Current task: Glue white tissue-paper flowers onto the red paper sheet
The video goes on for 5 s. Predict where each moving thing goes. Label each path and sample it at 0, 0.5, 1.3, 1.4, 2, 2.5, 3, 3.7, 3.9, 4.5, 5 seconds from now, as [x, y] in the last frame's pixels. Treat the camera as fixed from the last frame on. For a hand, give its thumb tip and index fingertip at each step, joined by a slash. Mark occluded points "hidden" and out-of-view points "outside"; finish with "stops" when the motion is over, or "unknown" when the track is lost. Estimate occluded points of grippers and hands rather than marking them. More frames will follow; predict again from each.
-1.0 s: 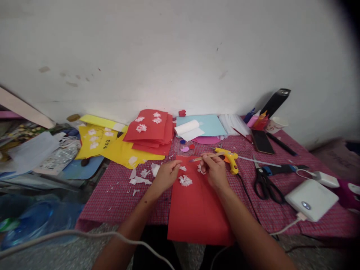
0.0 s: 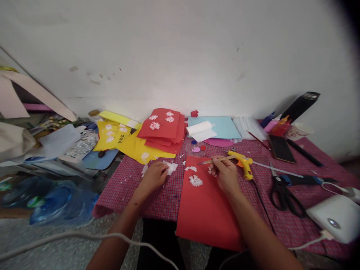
small white tissue petal: hidden hidden hidden hidden [164, 164] [188, 162] [190, 161] [192, 161] [194, 162] [194, 166] [196, 167]
left hand: [167, 171]/[169, 173] [165, 171]/[169, 171] [167, 168]/[168, 172] [166, 169]/[168, 173] [166, 167]/[165, 171] [189, 166]/[183, 168] [194, 165]/[192, 161] [193, 166]/[193, 163] [194, 166]/[194, 163] [196, 167]/[194, 165] [196, 167]/[197, 166]
right hand: [214, 159]/[212, 160] [214, 159]/[212, 160] [213, 159]/[212, 160] [213, 159]/[211, 160] [213, 159]/[212, 160] [212, 162]/[208, 160] [209, 161]/[207, 161] [210, 160]/[207, 162] [211, 158]/[208, 159] [207, 161]/[205, 162] [208, 162]/[206, 167]

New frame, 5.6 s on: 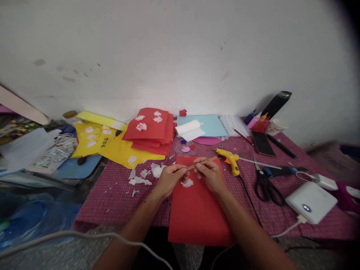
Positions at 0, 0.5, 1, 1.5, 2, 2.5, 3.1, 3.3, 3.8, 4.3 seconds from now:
thin wooden stick: [201, 164] [202, 163] [201, 163] [202, 163] [204, 161] [208, 159] [205, 160] stops
left hand: [187, 169]/[188, 170] [187, 170]/[189, 169] [187, 171]/[189, 164] [185, 168]/[186, 166] [181, 166]/[180, 166] [172, 160]/[175, 156] [158, 170]/[162, 169] [159, 170]/[163, 169] [163, 169]/[169, 167] [160, 167]/[162, 168]
right hand: [197, 163]/[195, 164] [195, 162]/[195, 169] [196, 163]/[194, 165] [197, 161]/[194, 164] [201, 159]/[198, 162] [206, 156]/[203, 159] [204, 157]/[202, 160] stops

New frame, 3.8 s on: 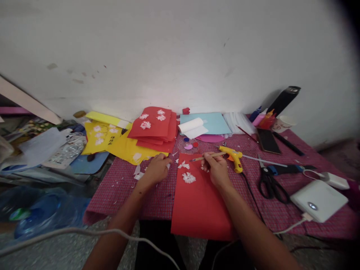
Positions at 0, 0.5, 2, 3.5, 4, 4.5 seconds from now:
thin wooden stick: [208, 157] [208, 157] [203, 158] [201, 162] [201, 162] [206, 166]
small white tissue petal: hidden [164, 163] [182, 160] [187, 167] stops
left hand: [166, 165]/[172, 163] [164, 164]/[165, 165] [181, 162]/[178, 158] [187, 169]/[189, 168] stops
right hand: [206, 154]/[204, 157] [205, 154]/[203, 157] [200, 159]/[196, 158] [195, 161]/[195, 168] [195, 162]/[192, 166] [205, 163]/[200, 165]

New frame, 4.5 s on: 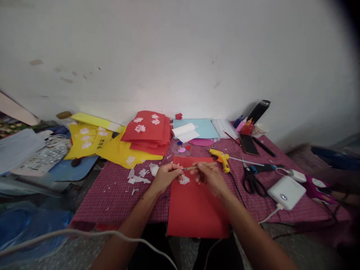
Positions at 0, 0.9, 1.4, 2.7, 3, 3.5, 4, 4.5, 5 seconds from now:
thin wooden stick: [200, 167] [223, 188] stops
yellow hot glue gun: [222, 157] [222, 157] [220, 156] [204, 159] [198, 158] [189, 159] stops
small white tissue petal: [184, 170] [178, 152] [180, 158] [182, 172] [179, 171] stops
left hand: [183, 170]/[182, 170] [179, 150]/[178, 151] [180, 159]/[180, 161] [180, 173]/[182, 176] [178, 170]/[179, 173] stops
right hand: [199, 163]/[194, 166] [235, 185]/[224, 177] [223, 163]/[225, 166] [209, 170]/[205, 170] [203, 169]/[200, 170] [200, 169]/[197, 170] [199, 170]/[197, 171] [200, 169]/[200, 172] [201, 169]/[202, 172]

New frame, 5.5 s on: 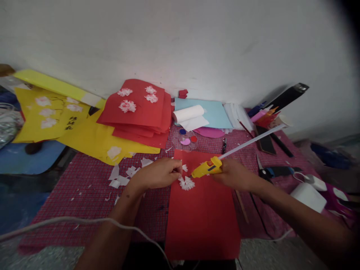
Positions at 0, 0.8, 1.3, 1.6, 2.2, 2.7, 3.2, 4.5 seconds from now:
yellow hot glue gun: [208, 168] [211, 171] [212, 175] [213, 187] [247, 154] [237, 154] stops
small white tissue petal: [182, 178] [182, 178] [182, 179] [182, 180] [188, 177] [189, 166] [186, 168] [178, 174]
left hand: [179, 174]/[179, 178] [180, 174]/[179, 178] [180, 174]/[179, 178] [180, 174]/[178, 177] [186, 173]/[184, 175] [192, 159]/[191, 160] [190, 157]/[194, 157] [174, 172]/[176, 171]
right hand: [215, 175]/[215, 180] [219, 178]/[220, 183] [220, 181]/[219, 183] [224, 190]/[223, 190] [248, 159]/[243, 163] [236, 157]/[232, 156] [190, 170]/[187, 166] [187, 173]/[182, 176]

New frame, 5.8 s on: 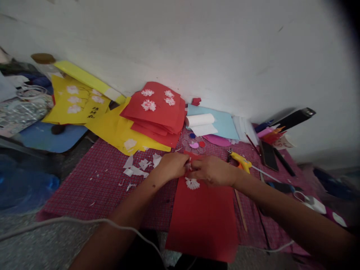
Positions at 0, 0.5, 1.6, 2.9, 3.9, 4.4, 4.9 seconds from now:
small white tissue petal: hidden [193, 168] [195, 167] [198, 166] [200, 166] [200, 165] [192, 169]
left hand: [187, 166]/[186, 166] [184, 163]/[186, 164] [192, 166]/[190, 170] [196, 165]/[199, 168] [196, 164]/[201, 166] [197, 164]/[202, 165] [189, 170]/[191, 172]
right hand: [198, 176]/[188, 179] [202, 166]/[199, 166] [200, 168]/[196, 167] [199, 167]/[197, 166] [202, 165]/[200, 168] [201, 165]/[201, 167] [200, 176]/[200, 180]

